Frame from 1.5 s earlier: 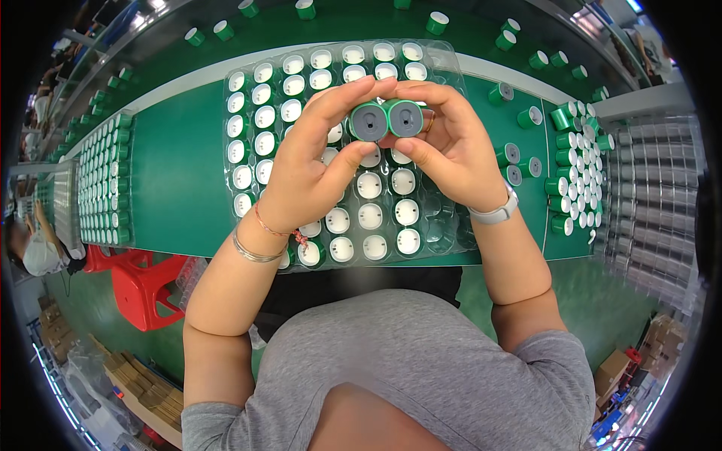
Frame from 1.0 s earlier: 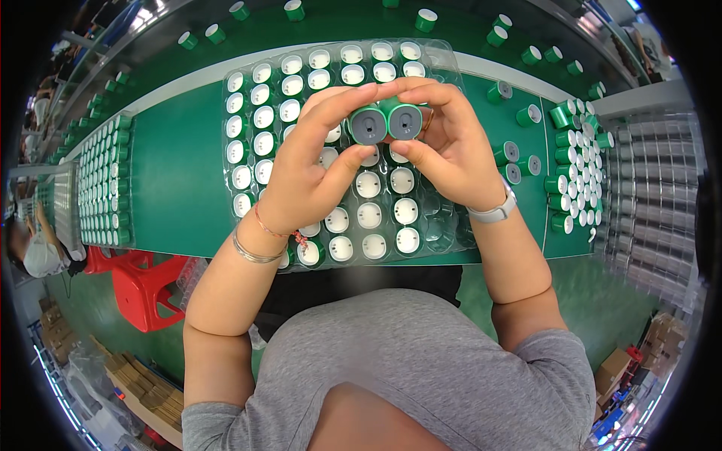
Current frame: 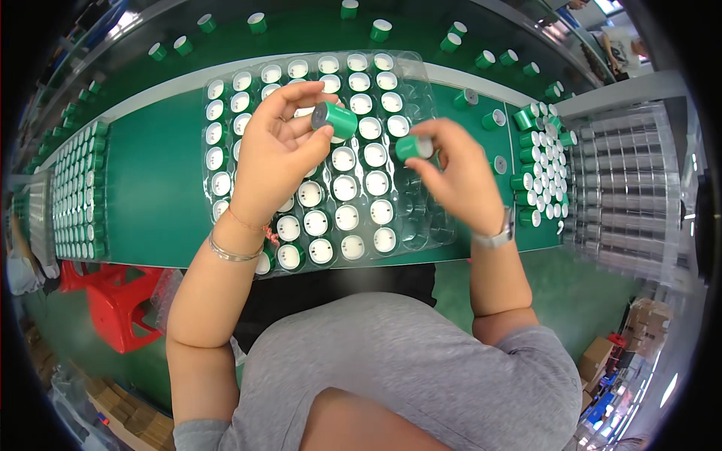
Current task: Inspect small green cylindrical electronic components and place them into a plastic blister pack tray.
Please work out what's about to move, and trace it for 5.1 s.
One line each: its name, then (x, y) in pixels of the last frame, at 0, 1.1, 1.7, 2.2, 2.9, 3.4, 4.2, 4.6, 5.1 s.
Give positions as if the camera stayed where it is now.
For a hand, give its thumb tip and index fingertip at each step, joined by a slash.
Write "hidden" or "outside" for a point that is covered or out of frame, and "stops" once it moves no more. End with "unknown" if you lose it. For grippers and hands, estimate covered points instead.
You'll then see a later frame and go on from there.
green cylinder with grey and white ends: (335, 121) (402, 181) (408, 180) stops
green cylinder with grey and white ends: hidden hidden hidden (522, 180) (362, 125) (347, 124) (344, 129) (351, 128) (359, 132)
green cylinder with grey and white ends: hidden hidden (538, 219) (526, 215) (438, 118) (395, 124) (386, 131) (398, 125) (397, 127)
left hand: (328, 130)/(322, 86) (349, 150)/(349, 109) (385, 190)/(397, 165) (514, 186)/(528, 173) (359, 121)/(366, 99) (350, 146)/(333, 103) (344, 147)/(337, 108) (348, 151)/(334, 101) (351, 159)/(348, 118)
right hand: (415, 158)/(416, 127) (405, 200)/(397, 166) (529, 213)/(545, 208) (517, 215)/(534, 212) (463, 110)/(434, 90) (400, 142)/(388, 103) (396, 138)/(382, 115) (399, 146)/(397, 106) (398, 149)/(392, 101)

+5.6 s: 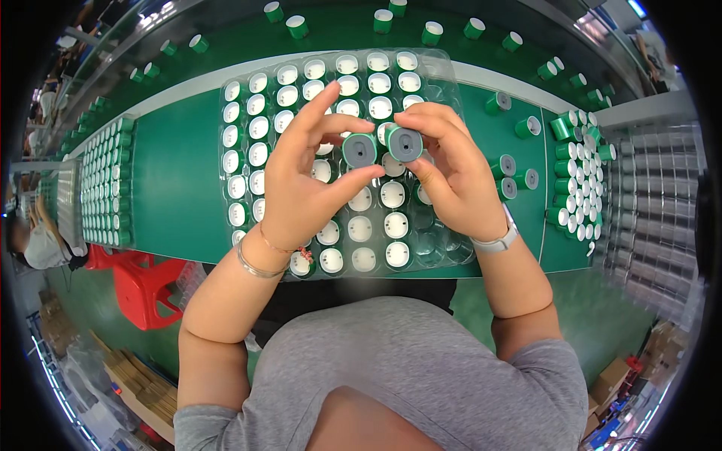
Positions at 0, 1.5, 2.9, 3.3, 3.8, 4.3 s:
green cylinder with grey and white ends: (403, 142) (397, 150) (384, 143) (386, 145) (391, 145) (404, 143)
left hand: (377, 174)/(341, 88) (375, 172)/(358, 105) (394, 156)/(383, 136) (389, 156)/(383, 136) (366, 136)/(384, 120) (365, 167)/(339, 86)
right hand: (413, 161)/(395, 119) (407, 166)/(390, 128) (401, 160)/(378, 121) (403, 162)/(379, 117) (409, 161)/(389, 115) (417, 160)/(396, 120)

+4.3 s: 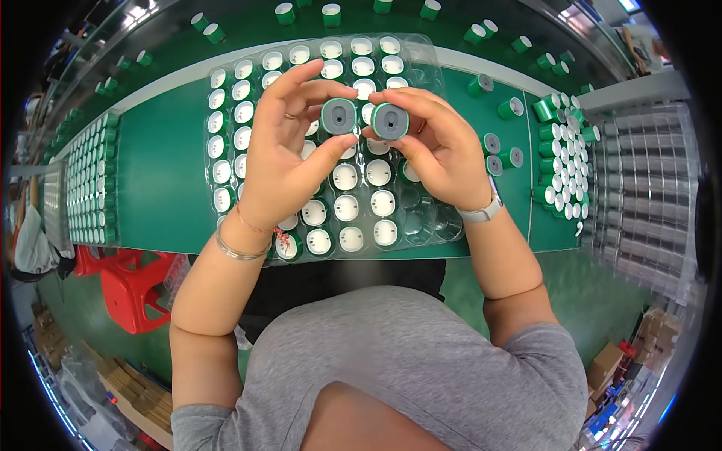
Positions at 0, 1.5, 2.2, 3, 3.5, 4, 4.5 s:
green cylinder with grey and white ends: (338, 116) (362, 133) (366, 135) (400, 169) (422, 229) stops
green cylinder with grey and white ends: (389, 121) (418, 200) stops
green cylinder with grey and white ends: (561, 70) (561, 70) (561, 70) (561, 70) (561, 70) (561, 70) (517, 44)
left hand: (351, 143)/(325, 63) (368, 153)/(359, 92) (369, 154)/(362, 96) (389, 190)/(388, 121) (376, 169)/(380, 116) (359, 163)/(367, 121) (374, 69)/(366, 35)
right hand: (402, 138)/(381, 97) (422, 224)/(419, 181) (410, 177)/(415, 157) (403, 191)/(395, 152) (412, 248)/(417, 212) (468, 198)/(473, 156) (509, 48)/(506, 31)

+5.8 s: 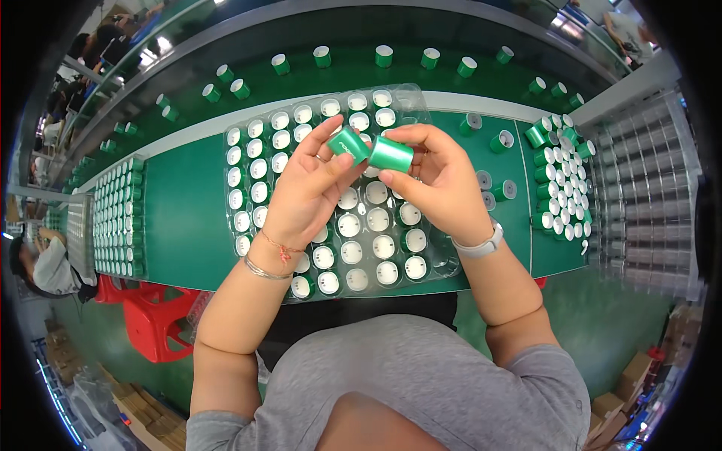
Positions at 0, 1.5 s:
green cylinder with grey and white ends: (349, 145) (350, 169)
left hand: (345, 155)/(344, 122) (368, 200)/(349, 153)

